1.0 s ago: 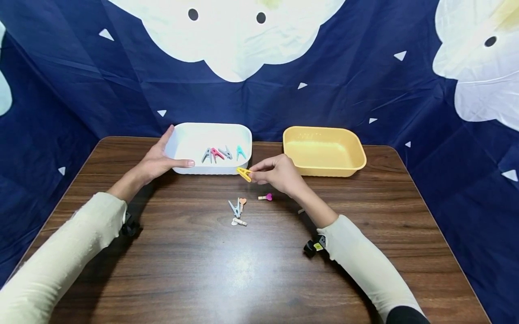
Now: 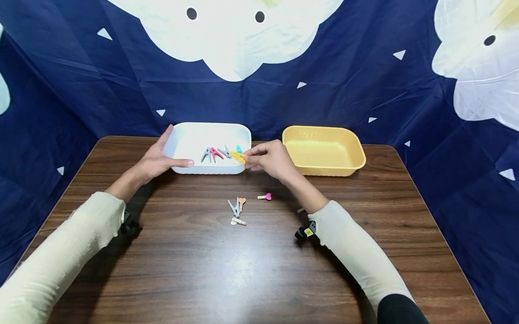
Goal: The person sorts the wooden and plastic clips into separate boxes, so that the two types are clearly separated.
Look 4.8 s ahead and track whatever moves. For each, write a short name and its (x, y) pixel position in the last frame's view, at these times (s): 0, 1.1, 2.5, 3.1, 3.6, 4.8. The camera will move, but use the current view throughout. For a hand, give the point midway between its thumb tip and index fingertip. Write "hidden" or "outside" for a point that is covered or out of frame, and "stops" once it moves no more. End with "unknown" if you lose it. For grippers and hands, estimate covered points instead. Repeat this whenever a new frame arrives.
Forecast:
yellow plastic clip: (238, 157) (230, 141) (226, 161) stops
right hand: (237, 159) (227, 143) (223, 150) (226, 156) (227, 168) (226, 192)

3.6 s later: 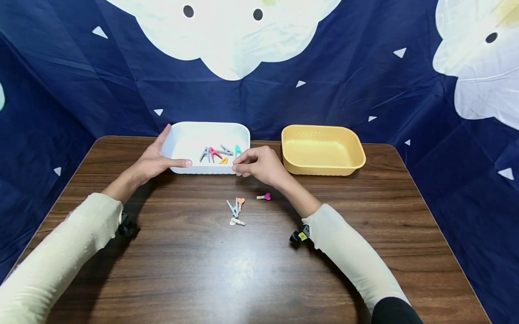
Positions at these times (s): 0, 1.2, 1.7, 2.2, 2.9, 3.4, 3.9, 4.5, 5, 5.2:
gray plastic clip: (234, 209) (234, 209) (234, 209) (234, 209) (229, 206) (228, 201) (227, 196) (224, 194) stops
right hand: (226, 168) (224, 192) (226, 203) (228, 205) (230, 207) (229, 202) (227, 197) (224, 195) stops

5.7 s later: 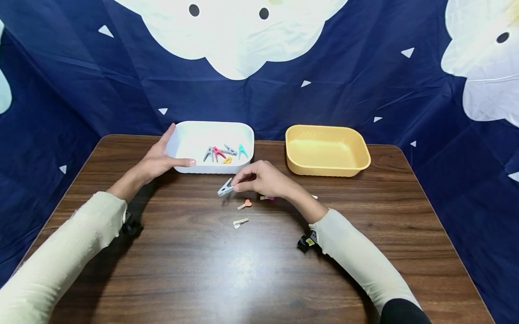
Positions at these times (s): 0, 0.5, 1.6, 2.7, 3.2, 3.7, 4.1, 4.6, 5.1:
gray plastic clip: (225, 189) (222, 185) (222, 153) (221, 133) (219, 129) (216, 128) (214, 127) (220, 144) (220, 144)
right hand: (226, 190) (222, 186) (223, 153) (220, 134) (218, 130) (214, 130) (212, 129) (213, 132) (216, 133)

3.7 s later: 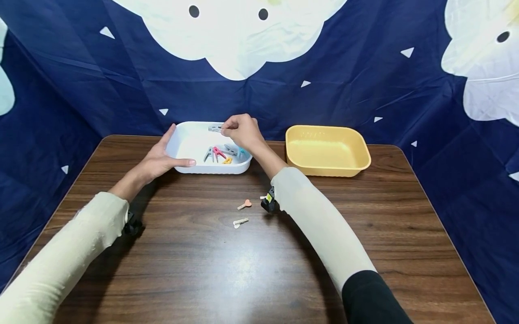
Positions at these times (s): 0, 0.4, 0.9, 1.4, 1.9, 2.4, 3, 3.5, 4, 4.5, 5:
gray plastic clip: (216, 129) (214, 127) (221, 144) stops
right hand: (214, 130) (212, 129) (213, 132) (216, 133) (218, 135) (231, 138) (249, 137) (269, 137) (290, 137) (311, 139) (331, 141)

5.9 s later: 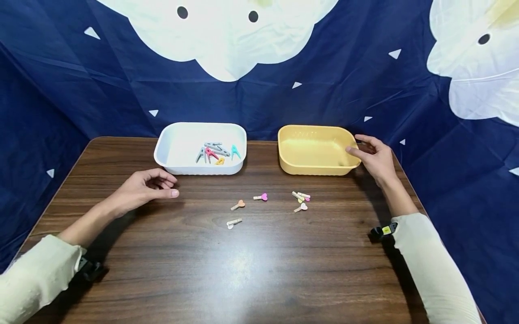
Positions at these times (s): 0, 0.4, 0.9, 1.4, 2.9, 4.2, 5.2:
wooden clip with white heart: (234, 223) (234, 223) (234, 223) (234, 223) (234, 222) (241, 219) (251, 202)
left hand: (167, 187) (184, 196) (203, 210) (216, 222) (225, 226) (231, 223) (241, 206)
right hand: (347, 142) (347, 142) (342, 145) (341, 147) stops

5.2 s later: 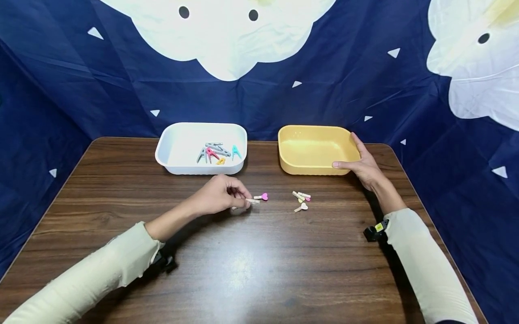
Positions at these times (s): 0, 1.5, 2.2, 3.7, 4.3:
wooden clip with white heart: (251, 201) (267, 176) (274, 166) (288, 154) (296, 150)
left hand: (242, 205) (257, 179) (264, 169) (280, 156) (288, 151)

